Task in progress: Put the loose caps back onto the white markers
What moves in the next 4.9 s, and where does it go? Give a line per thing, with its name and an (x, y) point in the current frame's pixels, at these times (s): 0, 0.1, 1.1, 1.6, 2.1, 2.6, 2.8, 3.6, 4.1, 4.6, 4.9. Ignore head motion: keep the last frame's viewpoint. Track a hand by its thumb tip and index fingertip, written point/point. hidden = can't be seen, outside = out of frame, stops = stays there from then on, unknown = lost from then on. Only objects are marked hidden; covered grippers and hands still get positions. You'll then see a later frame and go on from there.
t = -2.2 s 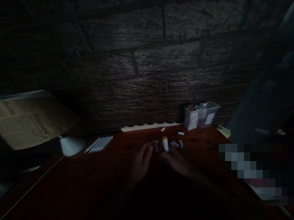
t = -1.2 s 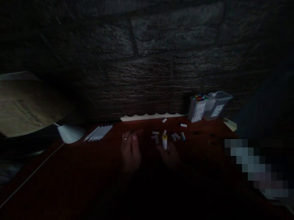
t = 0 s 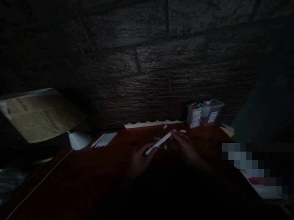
white marker with colored caps: (159, 143) (161, 144) (168, 136) (227, 80) (202, 105) hidden hidden hidden hidden hidden hidden
uncapped white marker: (111, 139) (111, 139) (111, 139) (111, 139) (111, 139) (111, 139) (111, 139) (129, 139) (140, 139) (147, 137) (138, 127)
bunch of uncapped white markers: (102, 140) (102, 140) (102, 140) (102, 140) (102, 140) (102, 140) (102, 140) (121, 139) (132, 139) (137, 136) (135, 136)
left hand: (155, 149)/(156, 146) (156, 150)/(158, 146) (158, 150)/(161, 148) (158, 151)/(162, 151) (158, 150)/(161, 152) (146, 141)/(147, 138) (148, 142)/(147, 138) unknown
right hand: (171, 133)/(167, 134) (169, 135)/(165, 135) (170, 133)/(171, 131) (227, 79)/(235, 80) (203, 102)/(203, 101) (160, 151)/(163, 156) (170, 138)/(173, 146) (174, 136)/(173, 135) (173, 137)/(172, 137) (165, 147)/(162, 144) (168, 147)/(164, 143)

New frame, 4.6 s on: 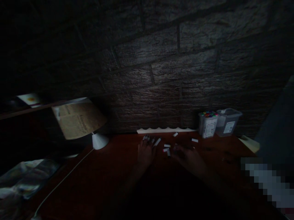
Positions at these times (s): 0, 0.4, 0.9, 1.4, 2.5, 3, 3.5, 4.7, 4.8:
uncapped white marker: (157, 143) (150, 133) (152, 140) (155, 141) stops
white cap with teal end: (177, 152) (178, 150) (182, 143) (188, 138) (178, 156) stops
white cap with blue end: (193, 151) (193, 151) (193, 151) (193, 151) (193, 151) (189, 150) (185, 148) (183, 156) (183, 156)
white marker cap: (188, 150) (188, 150) (188, 150) (188, 150) (188, 150) (185, 145) hidden hidden hidden
left hand: (155, 147)/(155, 144) (149, 137)/(152, 137) (154, 141)/(155, 138) (157, 144)/(158, 135) (157, 141)/(157, 137) stops
right hand: (175, 155)/(172, 151) (178, 154)/(175, 151) (182, 145)/(180, 137) (190, 138)/(190, 137) (191, 146)/(189, 145) (185, 148)/(183, 141) (182, 150)/(178, 149) (188, 152)/(185, 149) (187, 151)/(184, 149)

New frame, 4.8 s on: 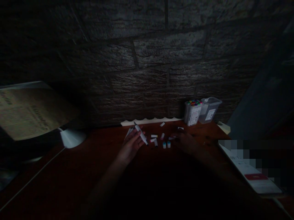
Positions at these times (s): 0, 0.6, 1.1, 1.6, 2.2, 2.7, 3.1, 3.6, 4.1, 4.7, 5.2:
uncapped white marker: (141, 134) (140, 133) (140, 133) (144, 137) (144, 152) (137, 163) (148, 156) (134, 133) (137, 134) stops
white cap with pink end: (153, 140) (153, 140) (153, 140) (153, 140) (153, 140) (153, 140) (153, 140) (171, 132) (186, 125) (187, 126) (186, 129)
left hand: (141, 132)/(141, 128) (140, 132)/(140, 128) (141, 132)/(140, 129) (144, 136)/(144, 131) (145, 151)/(149, 144) (139, 162)/(144, 152) (149, 157)/(152, 149) (134, 131)/(134, 128) (137, 132)/(138, 129) stops
right hand: (173, 138)/(170, 137) (173, 138)/(171, 139) (179, 129)/(176, 127) (175, 140)/(172, 136) (158, 149)/(152, 147) (175, 130)/(172, 126) (177, 133)/(173, 129) (155, 139)/(152, 140) (186, 127)/(186, 123) (183, 129)/(182, 125) (180, 129)/(178, 128)

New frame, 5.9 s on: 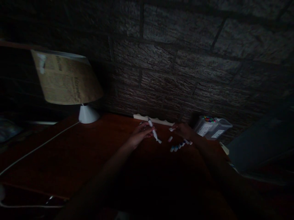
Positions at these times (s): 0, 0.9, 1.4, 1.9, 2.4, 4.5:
white cap with yellow end: (172, 130) (181, 137) stops
right hand: (174, 132)/(171, 131) (172, 130)/(170, 130) (171, 131)/(167, 130) (168, 138)/(167, 138) (162, 137)/(160, 135) (188, 133)/(187, 141)

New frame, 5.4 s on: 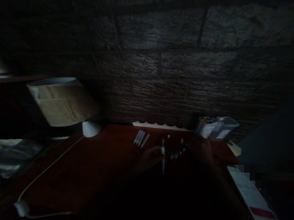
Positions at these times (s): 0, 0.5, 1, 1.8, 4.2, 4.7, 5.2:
uncapped white marker: (163, 156) (164, 160) (166, 166) (162, 157) (158, 153) stops
left hand: (165, 157)/(165, 153) (168, 162)/(168, 158) (168, 166)/(167, 162) (163, 155)/(164, 152) (160, 150)/(162, 147) (160, 150)/(162, 145) (160, 152)/(161, 148)
right hand: (188, 141)/(188, 139) (188, 140)/(186, 136) (187, 143)/(185, 141) (198, 134)/(195, 141) (199, 128)/(205, 123) unknown

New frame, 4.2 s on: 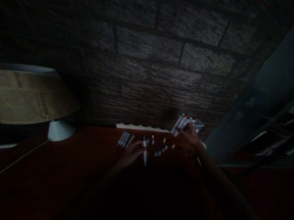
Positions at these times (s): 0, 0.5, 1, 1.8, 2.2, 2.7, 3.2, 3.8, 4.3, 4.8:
uncapped white marker: (145, 151) (145, 150) (145, 151) (137, 152) (133, 154) (134, 151) (136, 153) (137, 151) (139, 150) (143, 152)
clear box of colored markers: (181, 125) (182, 124) (183, 123) (151, 130) (146, 128) (154, 125) (163, 142) (163, 144) (196, 130) (184, 133)
left hand: (147, 148)/(148, 146) (147, 148)/(148, 144) (147, 148)/(148, 146) (141, 139)/(143, 142) (138, 136)/(140, 139) (138, 134)/(141, 138) (141, 137)/(139, 143) (141, 136)/(139, 142) (139, 141)/(142, 139) (145, 144)/(146, 142)

